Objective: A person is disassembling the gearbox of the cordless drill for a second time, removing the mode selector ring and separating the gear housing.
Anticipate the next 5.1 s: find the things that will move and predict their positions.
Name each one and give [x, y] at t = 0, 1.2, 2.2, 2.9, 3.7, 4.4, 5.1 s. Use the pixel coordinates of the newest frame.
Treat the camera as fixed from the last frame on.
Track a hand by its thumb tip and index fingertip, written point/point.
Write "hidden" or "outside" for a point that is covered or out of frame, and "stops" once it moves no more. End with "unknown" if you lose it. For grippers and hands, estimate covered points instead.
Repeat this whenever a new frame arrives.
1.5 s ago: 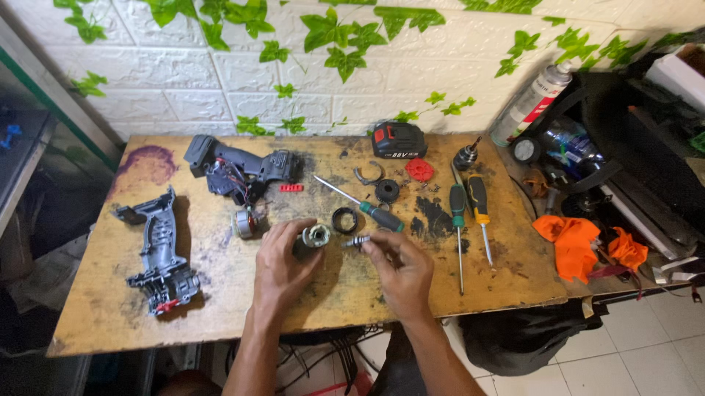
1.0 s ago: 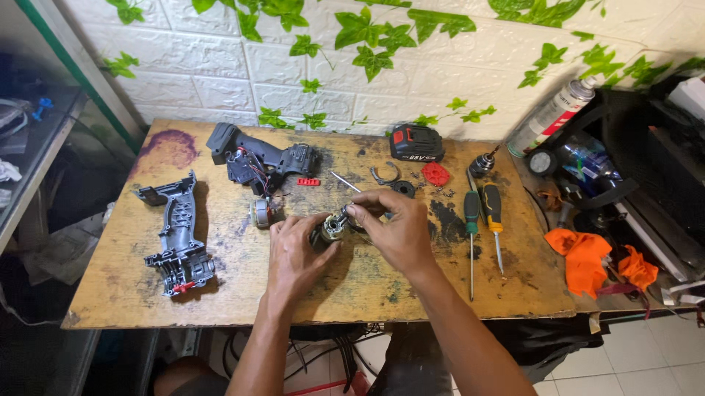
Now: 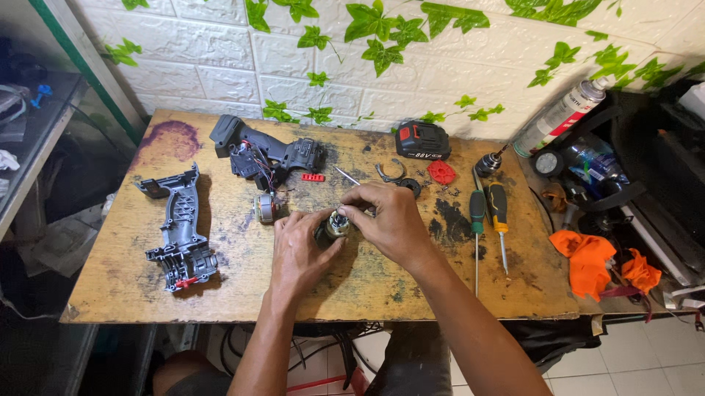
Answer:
left hand: [341, 242]/[337, 214] [341, 242]/[335, 214] [343, 243]/[335, 213] [333, 237]/[327, 220] [330, 235]/[326, 228] stops
right hand: [344, 207]/[338, 201] [343, 213]/[338, 209] [344, 210]/[338, 202] [341, 211]/[342, 207] [344, 212]/[344, 210] stops

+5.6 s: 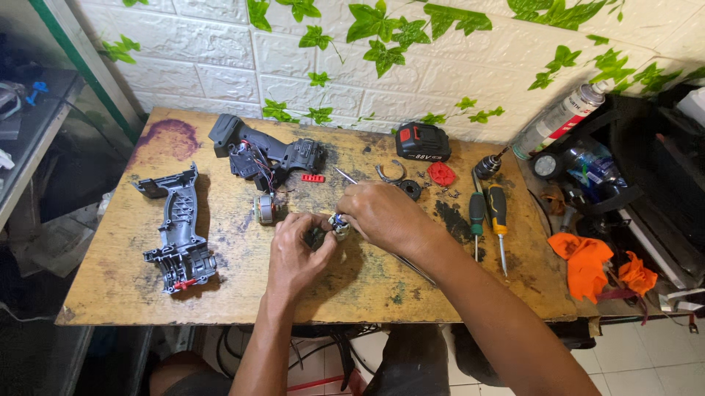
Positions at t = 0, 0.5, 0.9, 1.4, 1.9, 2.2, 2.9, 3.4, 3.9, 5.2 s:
short steel spindle shaft: [339, 221] [340, 220] [340, 221] [346, 225] [352, 231] [351, 229] [351, 228] [348, 231] [368, 242] [368, 260]
metal tweezers: [412, 266] [412, 266] [412, 266] [412, 266] [412, 266] [412, 266] [412, 266] hidden hidden [388, 247]
left hand: [329, 236]/[326, 234] [335, 240]/[327, 232] [341, 240]/[329, 232] [344, 245]/[338, 218] [348, 248]/[349, 223] [349, 248]/[346, 223] [349, 248]/[346, 222] [343, 245]/[341, 222] [340, 243]/[335, 218] [337, 237]/[330, 217]
right hand: [344, 217]/[349, 217] [346, 216]/[350, 215] [345, 217]/[349, 217] [351, 218]/[347, 219] [361, 231]/[356, 228] [358, 228]/[356, 225] [355, 228]/[357, 227] [357, 237]/[349, 229] [380, 253]/[378, 241] [387, 267]/[391, 255]

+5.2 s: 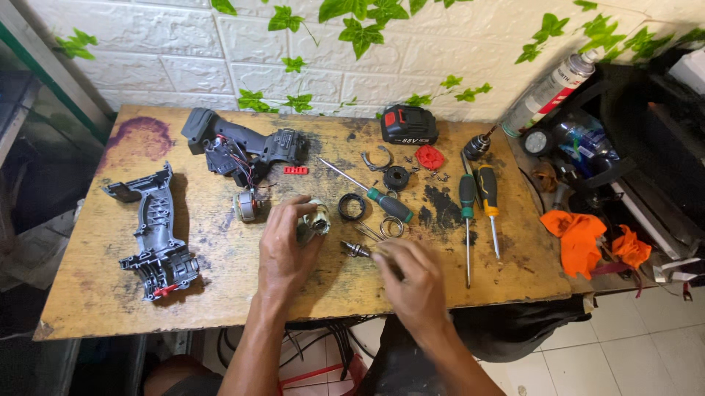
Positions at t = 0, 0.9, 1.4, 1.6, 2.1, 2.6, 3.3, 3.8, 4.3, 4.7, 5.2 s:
metal tweezers: [374, 238] [417, 261] [426, 266] [434, 260] [430, 260] [418, 261] [360, 258] [349, 253] [368, 264] [360, 254] [379, 249]
right hand: [375, 258]/[379, 246] [416, 263]/[419, 256] [423, 269]/[429, 264] [427, 261]/[437, 260] [416, 261]/[414, 237] [406, 265]/[405, 256] [341, 247]/[343, 247] [334, 242]/[333, 240] [348, 263]/[354, 254] [340, 255]/[345, 242] [367, 248]/[371, 243]

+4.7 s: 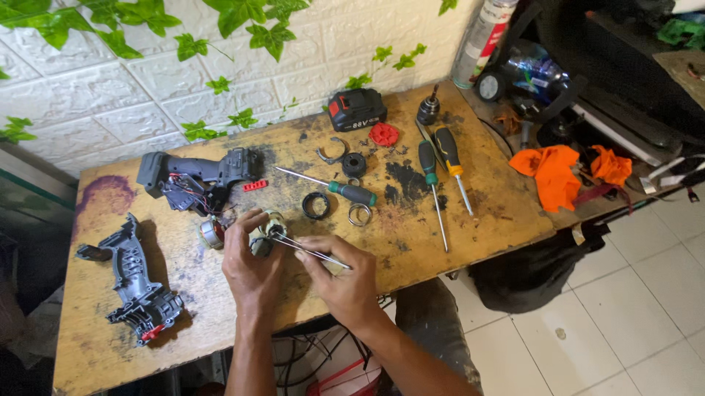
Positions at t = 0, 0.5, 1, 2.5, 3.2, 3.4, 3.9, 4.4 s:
metal tweezers: [313, 252] [336, 242] [330, 247] [308, 253] [318, 252] [327, 258] [333, 260] [341, 250]
right hand: [299, 258]/[300, 244] [326, 243]/[329, 237] [319, 250]/[325, 242] [295, 246]/[291, 248] [304, 255]/[305, 247] [315, 260]/[318, 255] [319, 263]/[322, 254] [329, 253]/[332, 243]

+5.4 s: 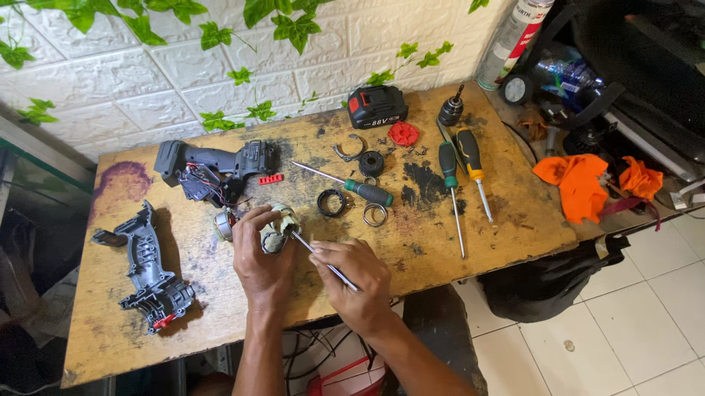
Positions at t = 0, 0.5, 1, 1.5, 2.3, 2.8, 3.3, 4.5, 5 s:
metal tweezers: [325, 262] [314, 248] [317, 251] [337, 254] [338, 255] [323, 270] [308, 261] [384, 242] [367, 233]
left hand: [290, 233]/[277, 215] [292, 232]/[280, 216] [290, 234]/[279, 216] [294, 230]/[276, 217] [294, 230]/[259, 212] [298, 229]/[271, 218] [291, 231]/[275, 222] stops
right hand: [311, 260]/[314, 255] [303, 241]/[293, 237] [307, 246]/[301, 243] [324, 257]/[326, 247] [328, 261]/[330, 249] [312, 268]/[312, 265] [291, 256]/[292, 247] [371, 236]/[361, 227] [360, 256]/[353, 222]

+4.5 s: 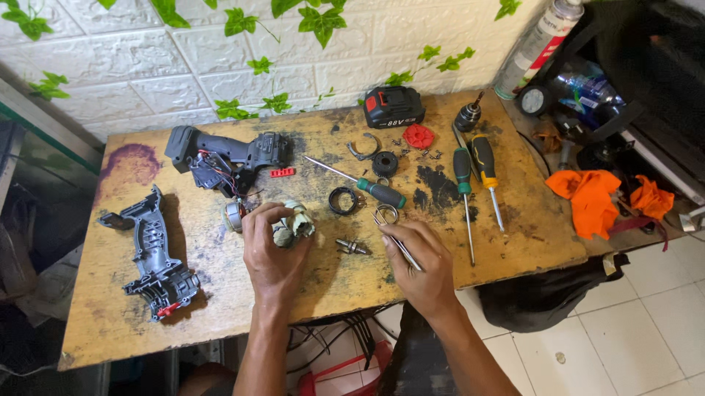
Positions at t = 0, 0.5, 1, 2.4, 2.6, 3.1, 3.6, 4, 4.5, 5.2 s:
metal tweezers: [399, 244] [380, 233] [369, 268] [343, 247] [347, 249] [350, 252] [344, 250] [348, 253] [389, 245] [346, 247]
left hand: [306, 231]/[289, 215] [307, 227]/[291, 215] [310, 229]/[293, 212] [311, 231]/[292, 213] [308, 230]/[292, 213] [308, 229]/[292, 213] [312, 230]/[293, 214] [312, 228]/[295, 213] [315, 230]/[299, 211] [316, 231]/[303, 213]
right hand: [385, 237]/[376, 227] [371, 256]/[367, 221] [357, 270]/[357, 257] [329, 240]/[325, 238] [332, 240]/[326, 238] [340, 249]/[333, 244] [333, 246]/[328, 242] [338, 248]/[331, 246] [379, 241]/[373, 237] [338, 248]/[328, 238]

